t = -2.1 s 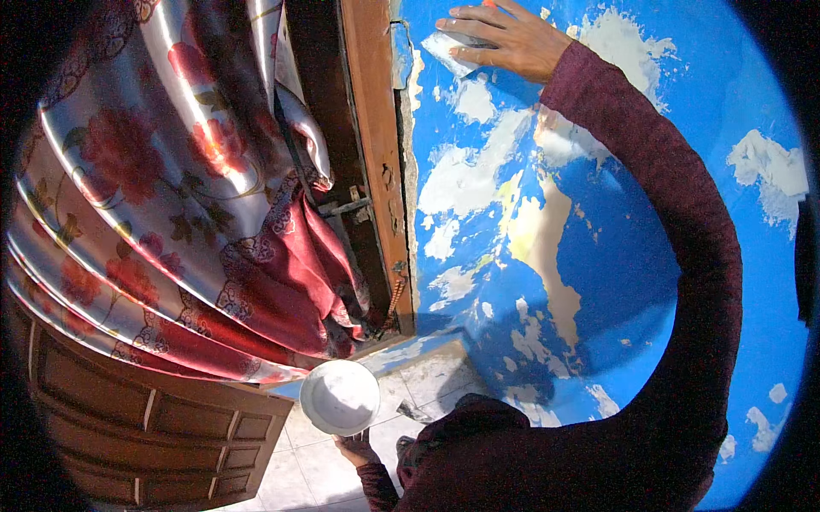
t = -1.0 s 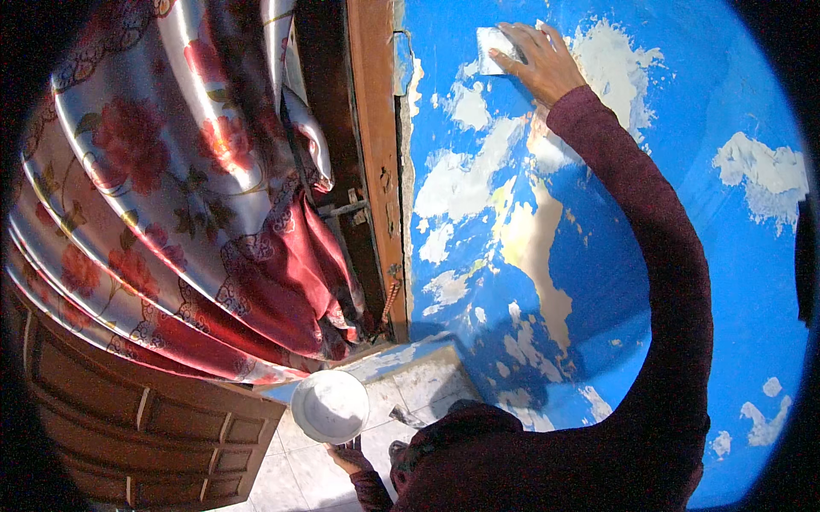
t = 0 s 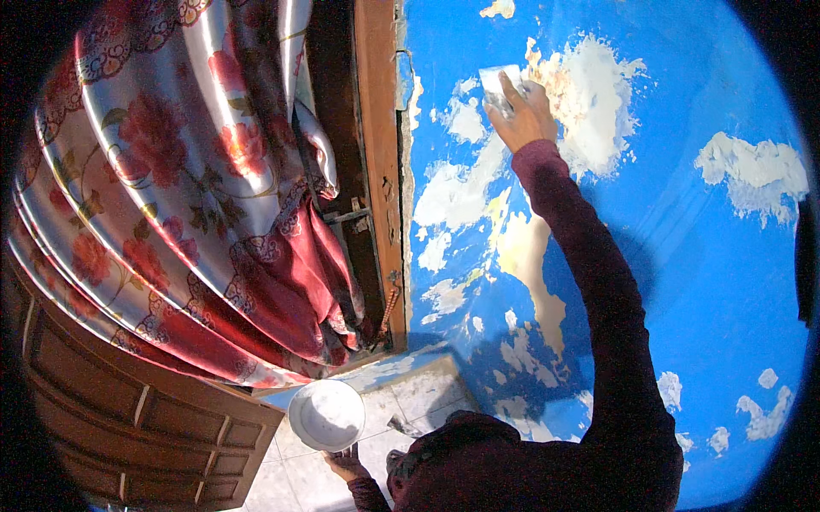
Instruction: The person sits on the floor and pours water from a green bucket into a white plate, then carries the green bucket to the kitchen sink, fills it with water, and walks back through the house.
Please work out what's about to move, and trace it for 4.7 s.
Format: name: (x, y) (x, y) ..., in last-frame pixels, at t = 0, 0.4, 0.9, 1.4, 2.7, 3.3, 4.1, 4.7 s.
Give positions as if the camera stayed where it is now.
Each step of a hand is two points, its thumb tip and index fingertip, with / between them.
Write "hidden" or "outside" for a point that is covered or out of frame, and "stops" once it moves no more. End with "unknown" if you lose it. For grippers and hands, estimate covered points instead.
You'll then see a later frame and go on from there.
white round basin: (327, 415) (323, 419) (355, 429) (388, 442) outside outside stops
metal putty scraper with orange grip: (502, 87) (503, 135) (454, 414) (485, 420) (483, 475) stops
left hand: (320, 454)/(324, 439) (316, 458)/(320, 444) (329, 456)/(339, 445) (377, 479)/(384, 462) outside stops
right hand: (493, 108)/(504, 78) (499, 159)/(505, 127) (475, 405)/(446, 405) (489, 428)/(482, 420) (485, 477)/(485, 473) (488, 481)/(490, 475) (483, 485)/(484, 478) (482, 484)/(484, 478)

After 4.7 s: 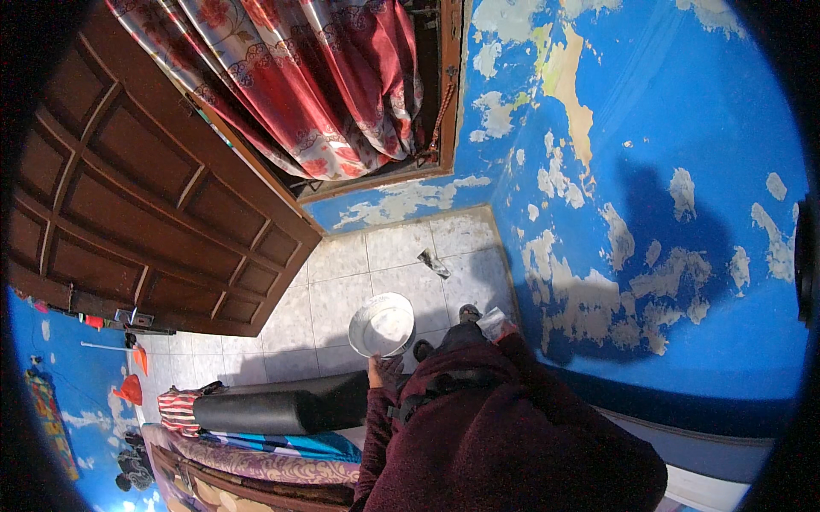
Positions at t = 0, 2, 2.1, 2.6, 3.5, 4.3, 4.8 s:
white round basin: (381, 325) (365, 306) (365, 306) (356, 301) (278, 279) (184, 335) (162, 356)
metal putty scraper with orange grip: (495, 325) (480, 312) (480, 312) (473, 307) (368, 241) (195, 295) (154, 331)
left hand: (372, 354)/(386, 350) (354, 332)/(371, 331) (354, 332)/(371, 330) (343, 329)/(361, 328) (269, 308)/(279, 304) (180, 365)/(188, 357) (166, 381)/(170, 377)
right hand: (494, 328)/(496, 326) (480, 312)/(481, 313) (480, 312)/(481, 312) (469, 306)/(470, 307) (363, 248)/(364, 244) (191, 289)/(193, 288) (150, 326)/(156, 328)

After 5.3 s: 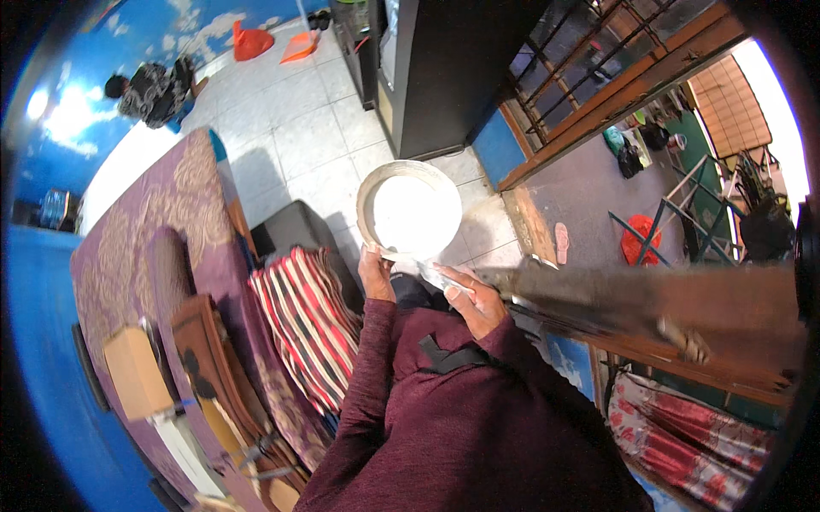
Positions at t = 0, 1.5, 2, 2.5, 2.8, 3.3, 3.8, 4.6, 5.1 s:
white round basin: (409, 211) (509, 119) (548, 149) (624, 170) (645, 155) (657, 135) (671, 134) (650, 81) (633, 54)
metal putty scraper with orange grip: (442, 278) (503, 277) (498, 260) (549, 289) (572, 287) (612, 274) (639, 255) (645, 173) (629, 154)
left hand: (370, 247)/(378, 238) (469, 114)/(468, 127) (511, 131)/(505, 144) (593, 157)/(587, 165) (615, 147)/(611, 152) (632, 137)/(626, 139) (650, 134)/(646, 137) (633, 82)/(628, 85) (617, 54)/(614, 56)
right hand: (452, 290)/(440, 269) (515, 285)/(499, 289) (507, 269)/(496, 267) (550, 286)/(545, 289) (575, 286)/(570, 290) (618, 270)/(610, 270) (647, 254)/(639, 253) (649, 169)/(645, 174) (629, 151)/(626, 157)

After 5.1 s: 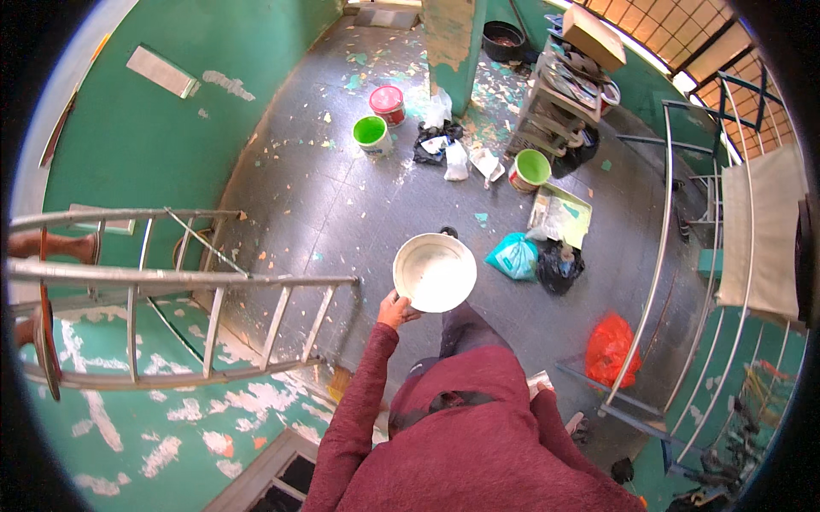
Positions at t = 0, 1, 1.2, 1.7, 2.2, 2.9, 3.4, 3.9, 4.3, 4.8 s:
white round basin: (434, 271) (408, 188) (408, 184) (426, 195) stops
metal putty scraper with orange grip: (539, 383) (446, 234) (433, 227) (426, 224) (436, 221) (468, 226) (459, 208) stops
left hand: (408, 299)/(409, 289) (388, 206)/(388, 201) (390, 200)/(389, 195) (406, 209)/(407, 204) (403, 205)/(402, 208) (410, 183)/(414, 189) (407, 181)/(410, 184) (367, 152)/(367, 157) (365, 155)/(360, 158) (361, 158)/(356, 162)
right hand: (537, 382)/(538, 381) (447, 234)/(449, 232) (435, 228)/(438, 226) (430, 226)/(433, 227) (442, 222)/(445, 225) (470, 227)/(477, 230) (443, 206)/(448, 210) (405, 214)/(403, 218) (410, 196)/(409, 201) (414, 166)/(412, 169)

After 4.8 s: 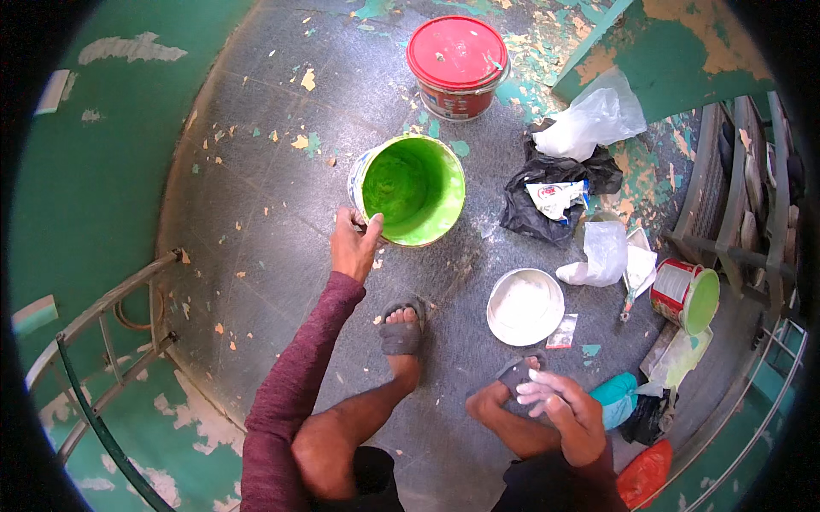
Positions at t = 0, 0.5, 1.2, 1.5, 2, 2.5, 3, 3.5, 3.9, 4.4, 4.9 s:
white and blue bucket with bright green inside: (407, 191) (422, 193) (435, 204) (458, 234) (487, 285) (496, 299) (490, 297) (496, 300) stops
left hand: (378, 217)/(363, 223) (389, 209)/(370, 215) (405, 212)/(386, 216) (419, 233)/(401, 235) (459, 279)/(435, 277) (489, 319)/(467, 314) (516, 333)/(495, 322) (528, 339)/(510, 331) (530, 340)/(518, 329) (534, 344)/(523, 332) (537, 347)/(528, 333)
right hand: (556, 398)/(541, 376) (607, 455)/(622, 416) (620, 497)/(642, 463) (606, 376)/(604, 350) (516, 341)/(499, 318) (509, 322)/(479, 322) (493, 321)/(474, 328) (490, 327)/(475, 333) (487, 327)/(474, 331) (485, 328)/(473, 334) (488, 329)/(478, 340)

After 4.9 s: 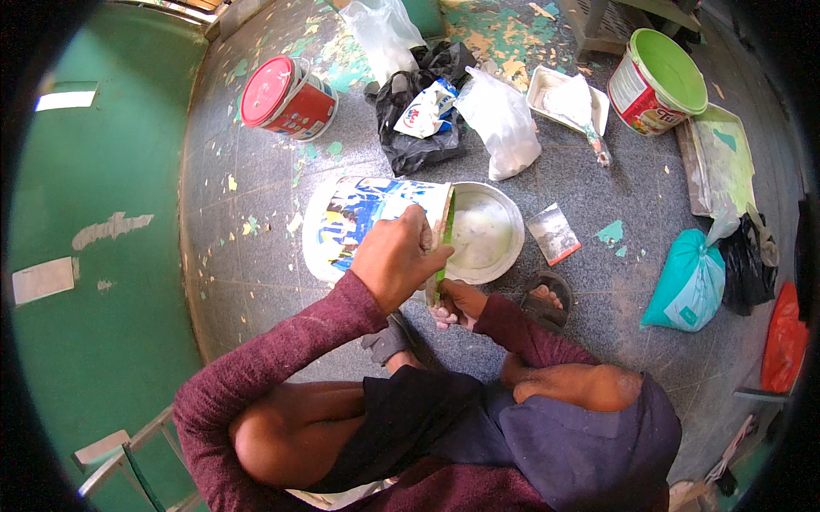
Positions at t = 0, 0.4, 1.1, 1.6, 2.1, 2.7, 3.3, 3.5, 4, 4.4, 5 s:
white and blue bucket with bright green inside: (381, 230) (384, 228) (385, 226) (354, 226) (300, 210) (287, 170) stops
red-labelled bucket with pale green inside: (656, 83) (656, 83) (656, 83) (656, 83) (656, 83) (656, 83) (656, 83) (658, 87) (659, 102) (664, 89) (653, 83)
left hand: (446, 250)/(416, 240) (454, 250)/(425, 236) (455, 254)/(427, 239) (300, 239)/(289, 244) (262, 235)/(270, 232) (269, 210)/(279, 206) (375, 295)/(374, 293) (355, 287)/(356, 288) (350, 295)/(350, 296) (356, 294)/(356, 295) (403, 251)/(412, 253)
right hand: (437, 280)/(432, 299) (435, 281)/(432, 299) (434, 285)/(431, 302) (410, 279)/(411, 301) (452, 317)/(454, 329) (494, 313)/(491, 313) (648, 184)/(630, 183) (685, 107)/(675, 114) (665, 149)/(666, 145) (683, 116)/(671, 115) (527, 248)/(531, 245)

